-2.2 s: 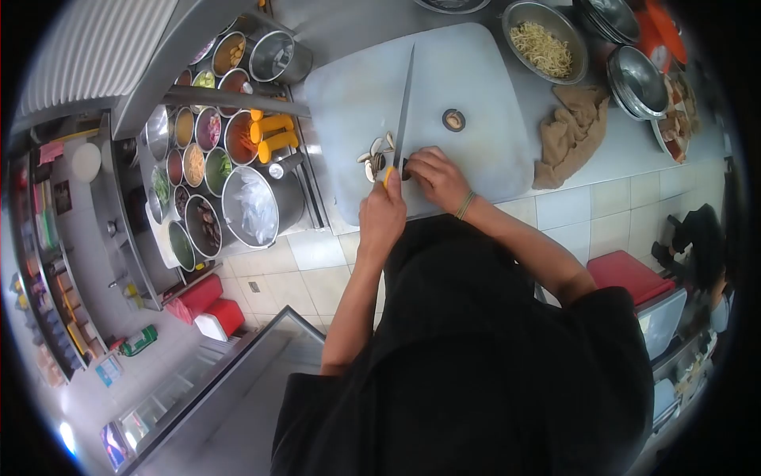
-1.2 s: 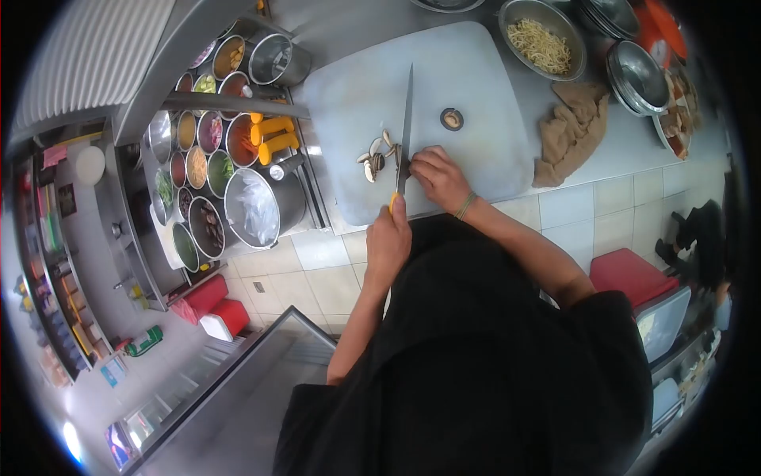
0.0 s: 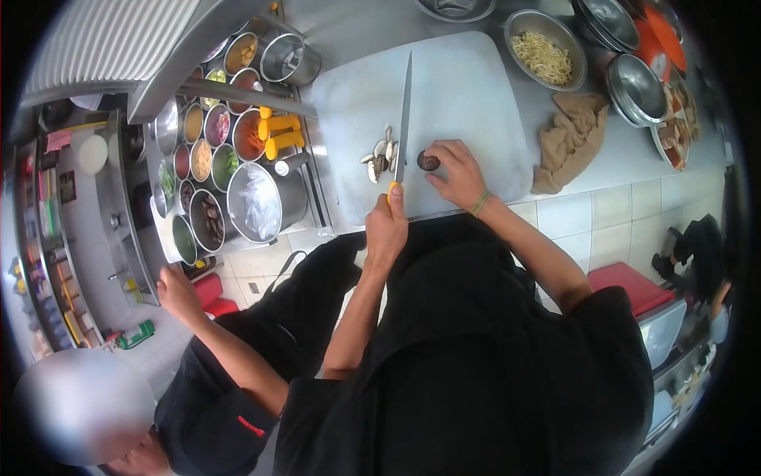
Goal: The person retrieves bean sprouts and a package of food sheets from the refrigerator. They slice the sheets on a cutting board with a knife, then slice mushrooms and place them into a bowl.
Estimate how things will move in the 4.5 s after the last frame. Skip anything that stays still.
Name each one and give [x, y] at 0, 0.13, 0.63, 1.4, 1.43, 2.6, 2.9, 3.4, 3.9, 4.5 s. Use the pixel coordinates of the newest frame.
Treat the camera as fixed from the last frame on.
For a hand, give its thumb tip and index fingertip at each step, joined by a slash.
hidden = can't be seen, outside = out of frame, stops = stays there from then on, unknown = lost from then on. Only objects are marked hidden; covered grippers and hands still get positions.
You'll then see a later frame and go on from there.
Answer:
yellow-handled knife: [403, 137] [403, 138] [406, 154] [411, 135] [410, 132] [411, 151] [411, 159] [414, 172] [417, 165] [419, 140]
dark mushroom cap: [428, 161] [428, 160] [415, 170] [420, 170] stops
left hand: [397, 186]/[396, 208] [397, 186]/[398, 208] [398, 202]/[396, 223] [582, 124]/[568, 133] [605, 116]/[591, 120] [459, 214]/[455, 205] [402, 202]/[403, 224] [411, 220]/[408, 237] [416, 212]/[411, 229] [419, 188]/[414, 206]
right hand: [437, 166]/[434, 153] [438, 165]/[434, 149] [423, 172]/[419, 163] [424, 171]/[421, 162] [424, 171]/[421, 162] [432, 179]/[426, 170] [430, 178]/[426, 172] [430, 176]/[426, 170] stops

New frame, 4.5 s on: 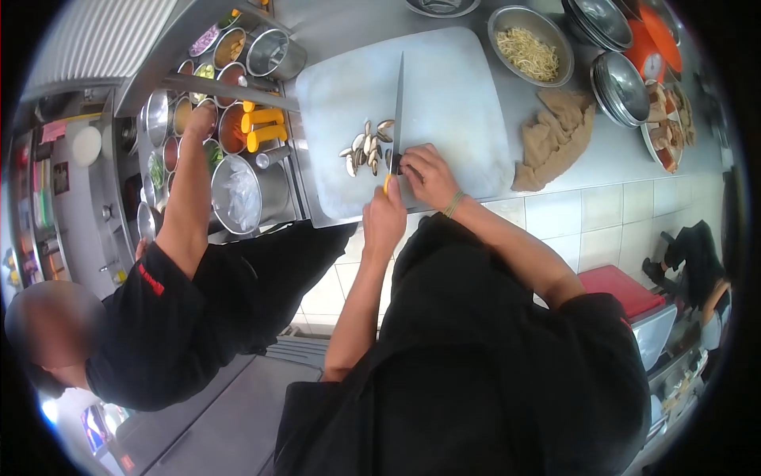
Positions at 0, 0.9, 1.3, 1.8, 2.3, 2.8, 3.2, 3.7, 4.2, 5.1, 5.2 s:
yellow-handled knife: [396, 133] [399, 137] [399, 153] [381, 164] [396, 141] [391, 133] [403, 129] [410, 137] [412, 142] [316, 192] [322, 187]
left hand: [394, 182]/[390, 200] [396, 184]/[393, 201] [398, 197]/[395, 215] [382, 177]/[377, 191] [398, 192]/[381, 202] [392, 192]/[375, 203] [396, 195]/[377, 205] [396, 202]/[374, 208] [400, 198]/[381, 207] [306, 219]/[334, 235] [313, 221]/[341, 238]
right hand: [408, 168]/[407, 162] [411, 169]/[408, 163] [412, 168]/[409, 163] [410, 161]/[404, 150] [386, 166]/[391, 158] [394, 158]/[397, 149] [388, 156]/[389, 150] [382, 153]/[384, 145] [375, 134]/[373, 129] [364, 159]/[386, 117] [355, 160]/[377, 118]

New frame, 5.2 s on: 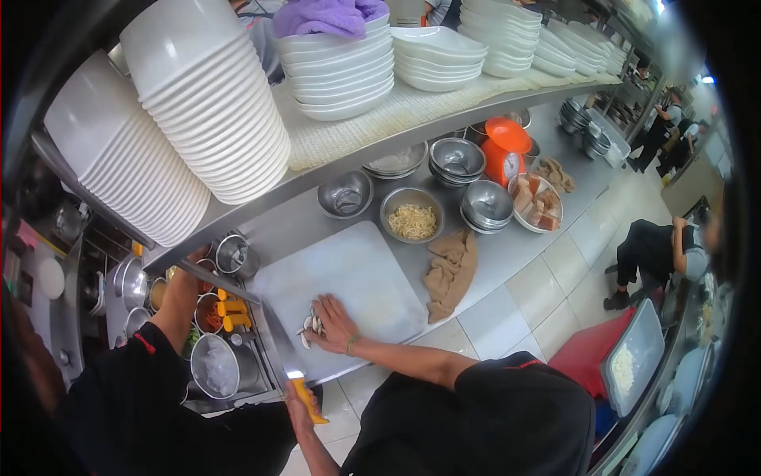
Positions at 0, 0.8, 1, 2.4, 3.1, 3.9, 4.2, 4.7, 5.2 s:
yellow-handled knife: [287, 356] [337, 349] [352, 316] [370, 309] [358, 321] [287, 388] [270, 408] [260, 379] [248, 366]
pile of mushroom slices: [313, 326] [322, 318] [348, 279] [411, 215] [411, 215] [411, 215] hidden hidden hidden
steel bowl of bean sprouts: [413, 217] [413, 217] [413, 217] [413, 217] [413, 217] [412, 217] [380, 205] [291, 207] [285, 202]
left hand: [284, 381]/[308, 393] [330, 365]/[353, 381] [343, 333]/[365, 355] [351, 324]/[366, 351] [343, 336]/[361, 359] [282, 416]/[302, 437] [265, 432]/[283, 453] [234, 404]/[243, 416] [147, 409]/[155, 412]
right hand: [308, 331]/[318, 300] [315, 316]/[314, 306] [339, 276]/[340, 266] [362, 262]/[360, 256] [354, 265]/[350, 260] [436, 222]/[438, 224] [406, 207]/[409, 210] [305, 205]/[308, 210] [347, 231]/[348, 224]

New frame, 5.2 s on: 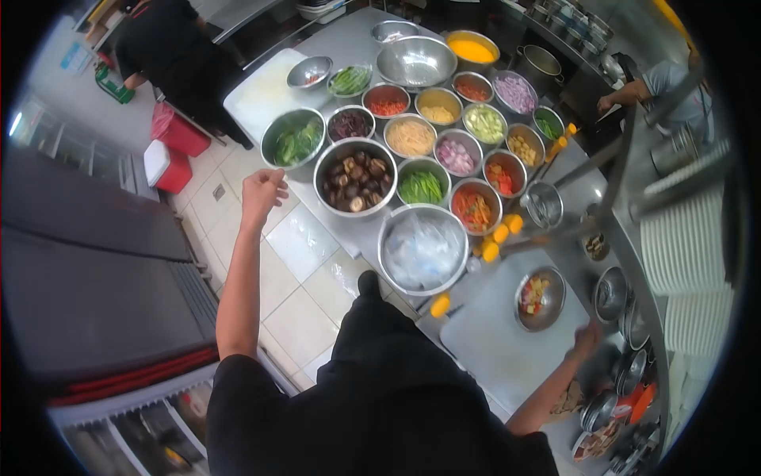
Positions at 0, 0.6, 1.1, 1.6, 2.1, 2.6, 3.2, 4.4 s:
left hand: [284, 170]/[287, 181] [318, 80]/[309, 79] [312, 78]/[306, 78] [293, 54]/[301, 53] [359, 128]/[357, 133] outside unknown
right hand: [591, 323]/[594, 318] [486, 439]/[476, 442] [456, 431]/[448, 435] [470, 412]/[460, 414] [474, 389]/[464, 392] [460, 452]/[452, 451] outside [470, 471]/[465, 471]

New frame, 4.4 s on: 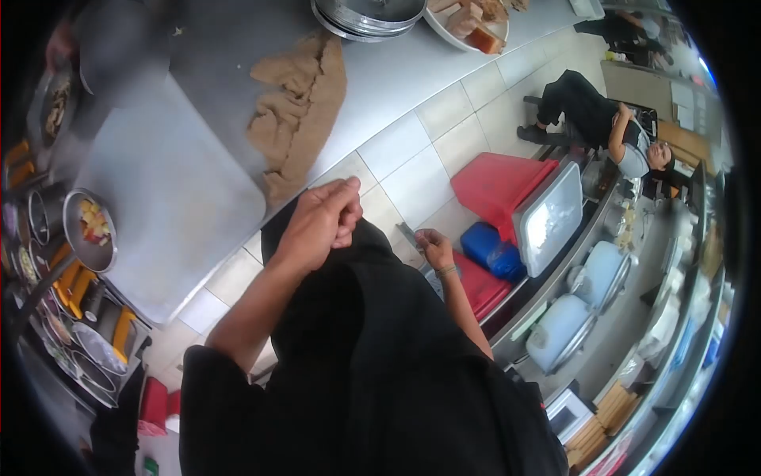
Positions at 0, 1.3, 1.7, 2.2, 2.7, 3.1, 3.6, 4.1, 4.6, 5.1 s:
empty steel bowl: [110, 50] [110, 50] [110, 50] [91, 63] outside outside stops
handful of peanuts: hidden [291, 250] [215, 309] [213, 322] [207, 334] [250, 342] hidden hidden hidden [138, 343]
left hand: [356, 180]/[351, 208] [279, 229]/[296, 228] [201, 295]/[208, 295] [195, 313]/[203, 308] [177, 324]/[179, 289] [222, 335]/[221, 295] unknown
right hand: [415, 233]/[416, 234] [359, 160]/[357, 148] [140, 51]/[159, 56] [132, 52]/[137, 62] outside [334, 1]/[335, 12] [310, 127]/[306, 131] [323, 130]/[315, 131] [169, 241]/[171, 228] [160, 294]/[174, 301]

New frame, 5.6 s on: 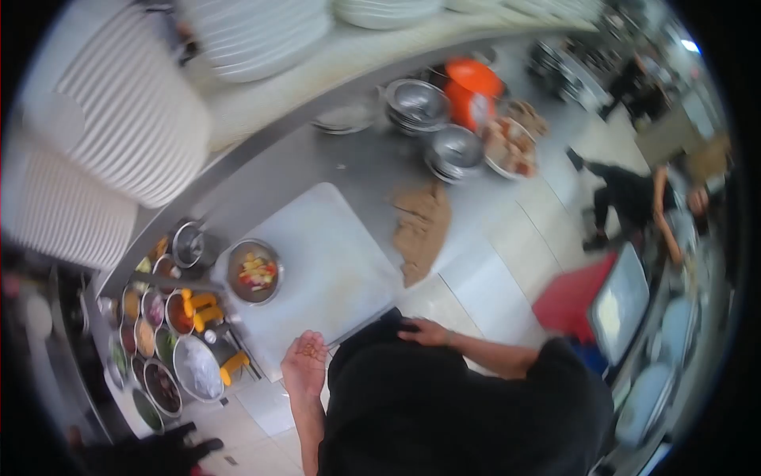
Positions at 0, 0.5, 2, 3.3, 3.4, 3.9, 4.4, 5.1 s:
handful of peanuts: [309, 351] hidden [243, 341] [268, 341] [266, 339] [259, 329] [285, 310] [399, 272]
left hand: [295, 339]/[307, 332] [296, 305]/[305, 294] [109, 327]/[117, 324] [124, 384]/[128, 382] [125, 386]/[129, 383] [105, 391]/[112, 393] [128, 385]/[128, 384] [350, 331]/[353, 331]
right hand: [396, 335]/[397, 331] [316, 290]/[298, 308] [239, 318]/[234, 329] [261, 318]/[259, 334] [258, 317]/[258, 332] [255, 308]/[251, 320] [281, 287]/[276, 296] [404, 254]/[393, 257]

